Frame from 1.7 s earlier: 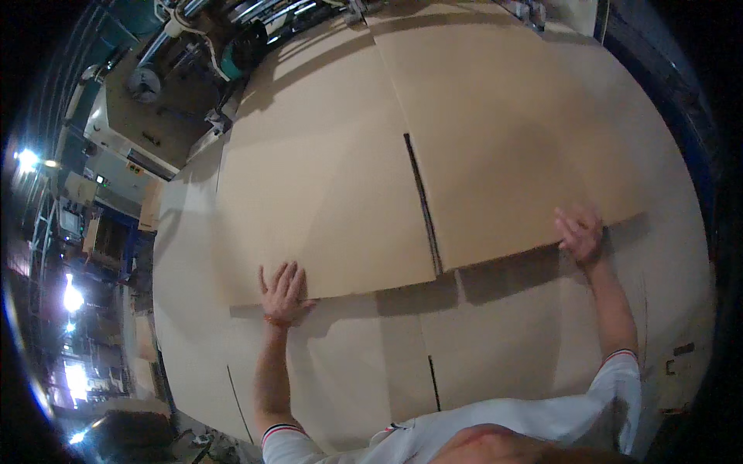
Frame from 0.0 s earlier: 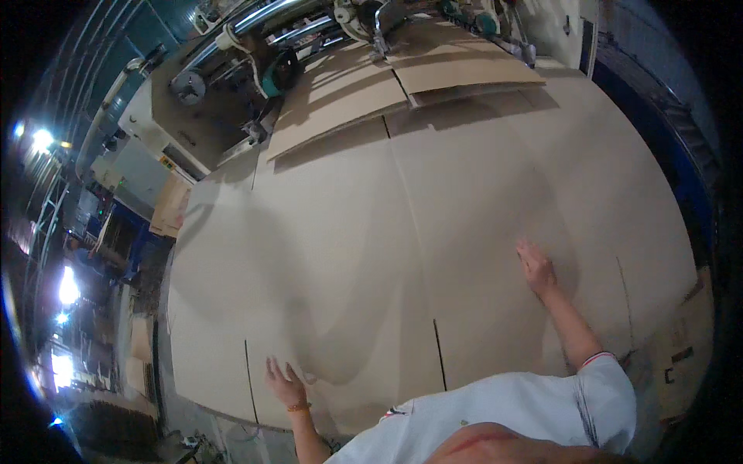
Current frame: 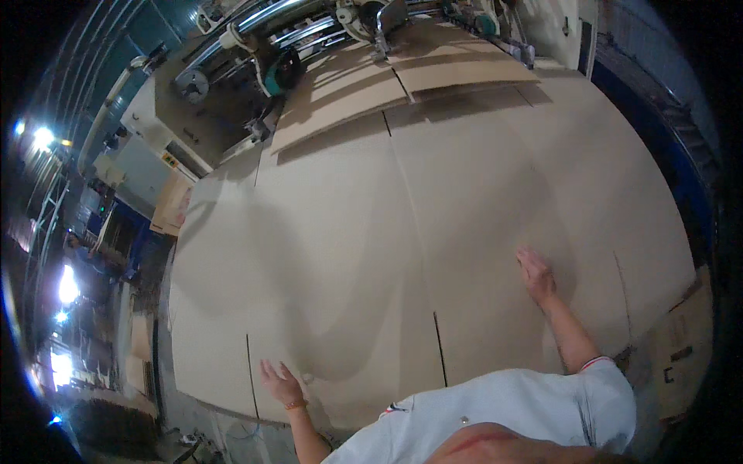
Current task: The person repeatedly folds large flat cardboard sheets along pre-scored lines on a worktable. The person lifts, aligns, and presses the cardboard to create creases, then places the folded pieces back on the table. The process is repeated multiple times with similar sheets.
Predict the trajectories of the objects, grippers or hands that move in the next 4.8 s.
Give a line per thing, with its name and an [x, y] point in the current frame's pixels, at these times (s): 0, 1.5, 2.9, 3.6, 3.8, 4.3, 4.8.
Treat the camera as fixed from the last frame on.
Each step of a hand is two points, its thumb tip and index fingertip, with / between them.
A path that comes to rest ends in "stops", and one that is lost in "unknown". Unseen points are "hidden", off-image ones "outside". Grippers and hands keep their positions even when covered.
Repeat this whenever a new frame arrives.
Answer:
large slotted cardboard sheet: [412, 215] [404, 249] [340, 267] [415, 230] [399, 227] [407, 231] [402, 242]
left hand: [284, 363]/[265, 359] [222, 407]/[219, 401] [295, 421]/[283, 408] [148, 355]/[143, 357] [122, 346]/[119, 348] [129, 375]/[128, 368] [174, 388]/[169, 379]
right hand: [525, 261]/[519, 250] [546, 306]/[558, 295] [350, 275]/[353, 292] [634, 310]/[635, 318] [646, 279]/[641, 281] [648, 297]/[654, 300] [683, 281]/[679, 274]

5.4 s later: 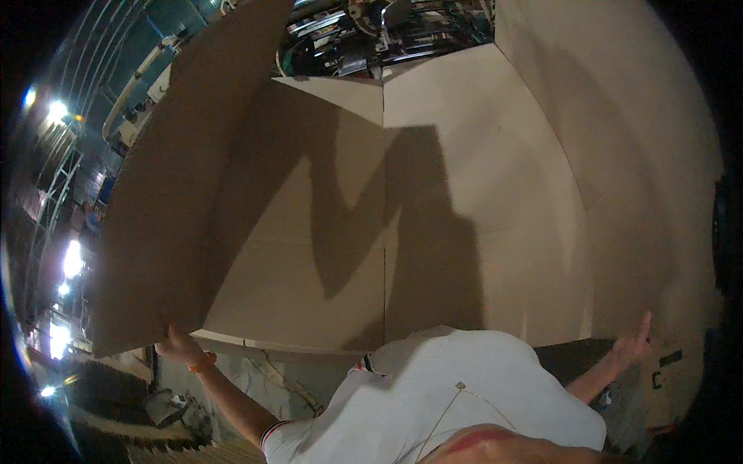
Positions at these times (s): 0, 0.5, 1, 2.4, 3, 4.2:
large slotted cardboard sheet: [384, 197] [374, 195] [374, 202] [402, 137] [401, 98] [397, 67]
left hand: [165, 315]/[161, 308] [162, 252]/[160, 247] [168, 293]/[164, 289] [349, 272]/[352, 259] [366, 230]/[362, 206] [337, 132]/[342, 118]
right hand: [645, 316]/[647, 311] [680, 188]/[690, 181] [661, 293]/[672, 290] [521, 252]/[513, 241] [509, 184]/[501, 169] [469, 107]/[463, 95]

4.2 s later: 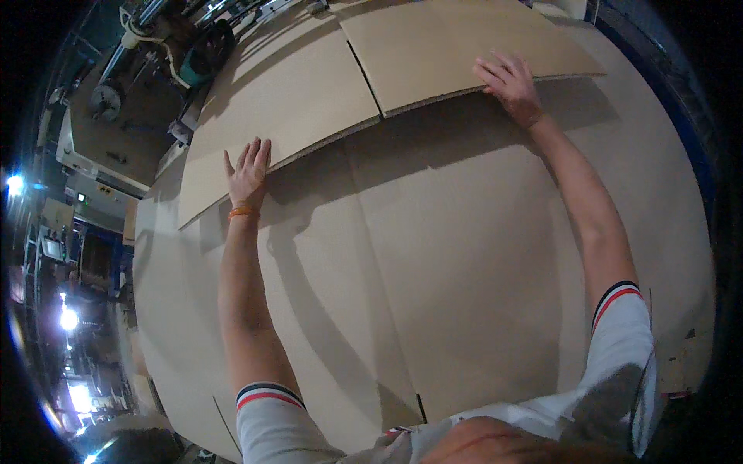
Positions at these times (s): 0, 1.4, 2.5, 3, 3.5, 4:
large slotted cardboard sheet: [342, 29] [279, 23] hidden hidden hidden hidden
large slotted cardboard sheet: [369, 238] [351, 238] [358, 354] [355, 328] [430, 292] [406, 282]
left hand: [262, 167]/[264, 141] [215, 440]/[219, 432] outside outside [227, 455]/[219, 441] [175, 441]/[172, 434]
right hand: [485, 87]/[475, 67] [584, 364]/[597, 355] [521, 327]/[463, 312] [327, 240]/[314, 233] [653, 306]/[659, 300] [678, 335]/[672, 326]

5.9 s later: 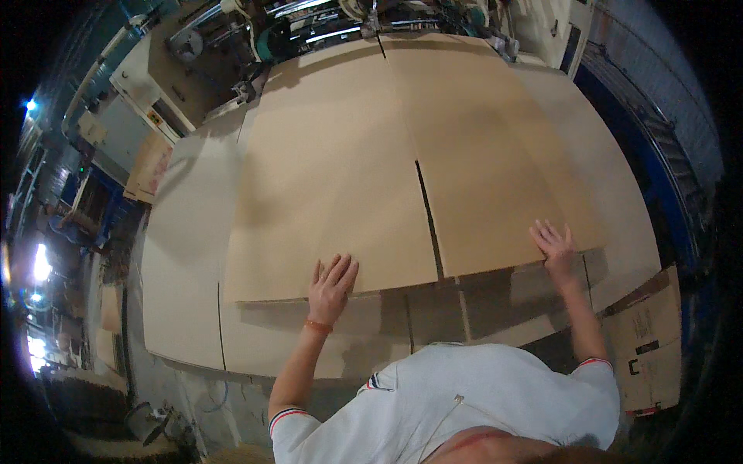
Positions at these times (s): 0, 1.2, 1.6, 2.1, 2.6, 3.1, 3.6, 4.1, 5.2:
large slotted cardboard sheet: [406, 128] [396, 91] [393, 80] [384, 60] [365, 38] [365, 38] [365, 38] [365, 38] hidden
large slotted cardboard sheet: [401, 316] [401, 316] [401, 316] [401, 316] [401, 316] [401, 316] [318, 212] [287, 240] [357, 207]
left hand: [348, 278]/[356, 262] [333, 217]/[315, 197] [332, 178]/[317, 158] [327, 129]/[317, 110] [343, 177]/[324, 154] [239, 339]/[223, 340] [217, 342]/[212, 358] [172, 337]/[180, 333] [316, 371]/[308, 351]
right hand: [543, 244]/[533, 229] [493, 187]/[498, 167] [480, 148]/[485, 132] [460, 106]/[467, 87] [467, 142]/[477, 118] [516, 288]/[535, 273] [549, 292]/[565, 289] [573, 285]/[575, 286] [449, 129]/[433, 127]

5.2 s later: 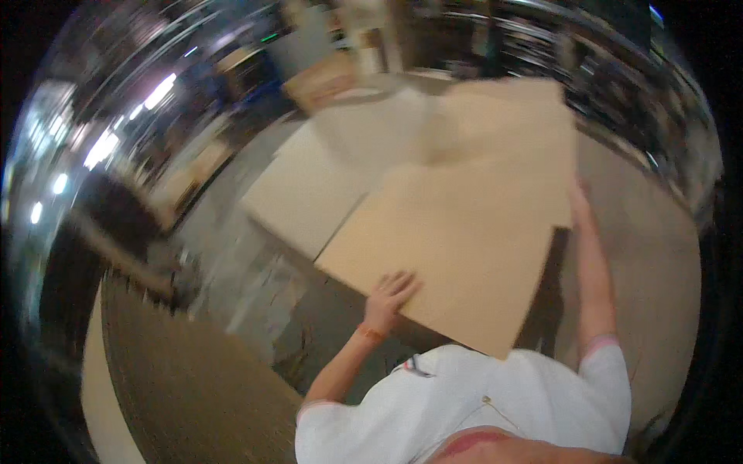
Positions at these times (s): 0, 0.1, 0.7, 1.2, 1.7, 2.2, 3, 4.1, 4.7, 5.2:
large slotted cardboard sheet: [511, 215] [513, 219] [525, 225] [533, 214] [530, 216] [535, 212] [547, 236] [563, 202] [562, 209] [549, 240]
left hand: [404, 303]/[420, 280] [398, 293]/[413, 279] [371, 255]/[376, 240] [302, 121]/[290, 125] [277, 135]/[274, 136] [263, 155]/[263, 152] [328, 148]/[327, 144] [462, 283]/[480, 275] [465, 293]/[480, 283] [439, 322]/[448, 310]
right hand: [608, 204]/[597, 197] [584, 184]/[572, 180] [548, 279]/[548, 285] [603, 432]/[600, 443] [618, 408]/[617, 423] [644, 419]/[639, 417] [607, 451]/[610, 450] [585, 363]/[592, 341] [582, 363]/[584, 344] [554, 405]/[560, 382]

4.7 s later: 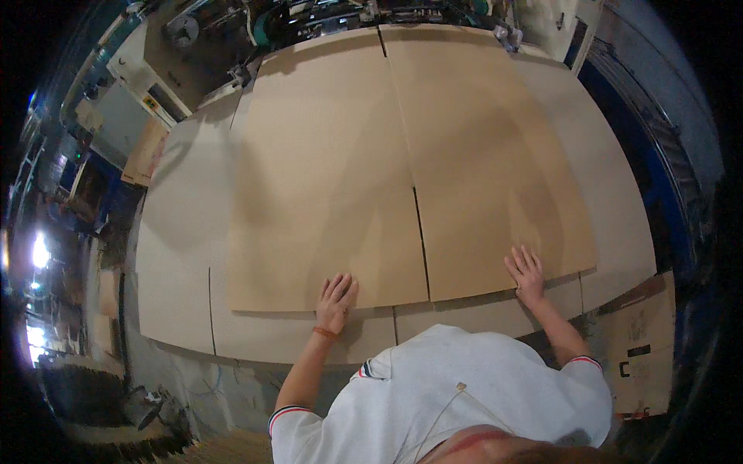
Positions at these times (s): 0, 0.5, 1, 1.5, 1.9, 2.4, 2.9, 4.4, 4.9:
large slotted cardboard sheet: [405, 139] [409, 184] [406, 216] [404, 233] [397, 217] [374, 194] [390, 180] [375, 163] [375, 142]
left hand: [348, 301]/[356, 283] [342, 345]/[344, 327] [346, 405]/[350, 394] [355, 422]/[358, 412] [357, 417]/[357, 406] [346, 384]/[339, 369] [197, 259]/[189, 259] [130, 238]/[151, 240] [133, 231]/[143, 228]
right hand: [518, 275]/[507, 260] [516, 328]/[506, 309] [503, 384]/[495, 374] [494, 395]/[491, 385] [488, 384]/[484, 379] [481, 391]/[483, 380] [535, 307]/[537, 290] [646, 176]/[625, 171] [647, 166]/[639, 186]

